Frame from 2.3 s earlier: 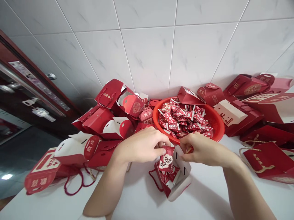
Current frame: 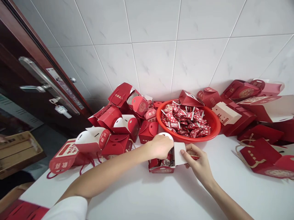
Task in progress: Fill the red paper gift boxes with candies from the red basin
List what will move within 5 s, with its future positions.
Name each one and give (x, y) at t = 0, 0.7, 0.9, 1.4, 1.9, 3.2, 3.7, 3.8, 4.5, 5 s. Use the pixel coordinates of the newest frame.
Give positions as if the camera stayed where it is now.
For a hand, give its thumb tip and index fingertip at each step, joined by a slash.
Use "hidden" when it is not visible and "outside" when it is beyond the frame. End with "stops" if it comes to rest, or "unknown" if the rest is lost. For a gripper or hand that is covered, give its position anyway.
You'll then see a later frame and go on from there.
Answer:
red gift box with red cord: (162, 159) (167, 158) (167, 157) (166, 155) (166, 155) (169, 160) (169, 160) (169, 161) (168, 158) (168, 156)
red candy packet with white label: (166, 162) (167, 159) (167, 158) (169, 154) stops
small red and gold wrapped candy: (194, 157) (198, 148) (199, 127) (175, 122) (175, 121) (173, 153) (167, 165) (167, 168) (170, 173) (170, 173)
left hand: (162, 152)/(166, 154) (169, 155)/(173, 154) (171, 156)/(169, 153) (172, 117)/(173, 122) (171, 122)/(172, 113) (158, 144)/(159, 146) (160, 144)/(160, 146) (159, 144)/(160, 147) (160, 145)/(160, 150) (160, 151)/(161, 152)
right hand: (180, 149)/(184, 156) (196, 147)/(193, 141) (197, 130)/(197, 128) (180, 123)/(175, 116) (178, 121)/(175, 119) (177, 144)/(174, 150) (173, 157)/(166, 162) (174, 158)/(170, 165) (179, 157)/(178, 164) (196, 163)/(179, 156)

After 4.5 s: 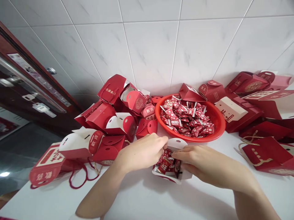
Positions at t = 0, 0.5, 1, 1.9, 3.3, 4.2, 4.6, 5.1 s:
red gift box with red cord: (171, 163) (171, 161) (174, 172) (178, 186) (196, 208) (178, 164) (177, 162) (174, 164)
left hand: (162, 148)/(161, 154) (161, 155)/(162, 156) (162, 172)/(159, 171) (156, 179)/(163, 175) (181, 219)/(186, 200) (166, 172)/(171, 144) (169, 172)/(169, 141) (171, 169)/(172, 151)
right hand: (183, 161)/(182, 169) (204, 169)/(184, 162) (203, 173)/(190, 177) (191, 207)/(195, 191) outside/(215, 200) (185, 184)/(191, 150) (191, 187)/(192, 148) (188, 167)/(180, 155)

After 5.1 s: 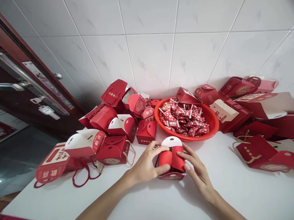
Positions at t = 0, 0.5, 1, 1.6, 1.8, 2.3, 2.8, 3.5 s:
left hand: (169, 166)/(170, 149) (167, 160)/(166, 145) (169, 176)/(168, 160) (172, 172)/(165, 149) (173, 173)/(164, 140) (174, 173)/(171, 157) (173, 165)/(174, 161) (171, 160)/(173, 158)
right hand: (185, 164)/(177, 153) (182, 164)/(175, 155) (184, 165)/(175, 153) (179, 172)/(176, 153) (181, 171)/(178, 151) (182, 168)/(181, 146) (183, 167)/(174, 155) (173, 181)/(174, 160)

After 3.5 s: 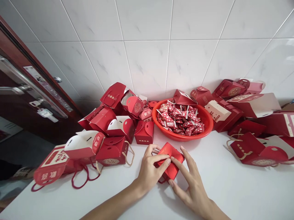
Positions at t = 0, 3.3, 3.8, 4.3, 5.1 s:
red gift box with red cord: (169, 162) outside outside hidden hidden
red gift box with tan cord: (254, 151) (243, 140) (240, 140) (221, 151) (168, 156)
left hand: (168, 158)/(171, 157) (177, 177)/(180, 181) (177, 176)/(179, 182) (176, 176)/(179, 178) (157, 148)/(154, 135)
right hand: (171, 178)/(171, 158) (254, 144)/(263, 145) (257, 132)/(259, 135) (234, 134)/(235, 137) (186, 146)/(184, 143)

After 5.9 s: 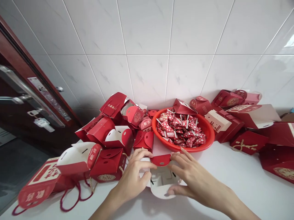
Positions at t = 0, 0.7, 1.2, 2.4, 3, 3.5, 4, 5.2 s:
red gift box with tan cord: (163, 176) (162, 180) (166, 178) (169, 175) (169, 171) (168, 172) (167, 173) (168, 168)
left hand: (146, 171)/(159, 169) (152, 163)/(155, 150) (154, 161)/(157, 150) (174, 204)/(178, 169) (172, 195)/(180, 165) (165, 173)/(172, 155) (164, 170)/(171, 154) (177, 121)/(176, 122)
right hand: (167, 191)/(170, 175) (167, 217)/(161, 164) (171, 214)/(165, 164) (185, 140)/(178, 132) (183, 133)/(177, 135) (183, 139)/(176, 131) (183, 139)/(179, 136) (183, 126)/(177, 116)

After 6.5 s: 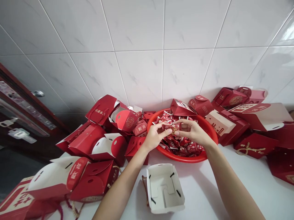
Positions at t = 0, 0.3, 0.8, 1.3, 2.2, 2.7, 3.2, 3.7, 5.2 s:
handful of red wrapped candies: (172, 128) (173, 129) (173, 131) (172, 130) (166, 124) (166, 124) (166, 123) (170, 124) (169, 126)
left hand: (174, 130)/(174, 127) (174, 131)/(173, 129) (175, 133)/(174, 133) (172, 127)/(171, 132) (166, 123)/(166, 122) (164, 123)/(165, 123) (165, 122)/(163, 123) (167, 124)/(169, 122) (167, 125)/(167, 115)
right hand: (174, 133)/(173, 127) (174, 135)/(175, 129) (175, 132)/(176, 131) (174, 131)/(178, 134) (173, 145)/(169, 142) (176, 125)/(176, 131) (188, 117)/(185, 118) (176, 127)/(177, 123) (173, 131)/(174, 132)

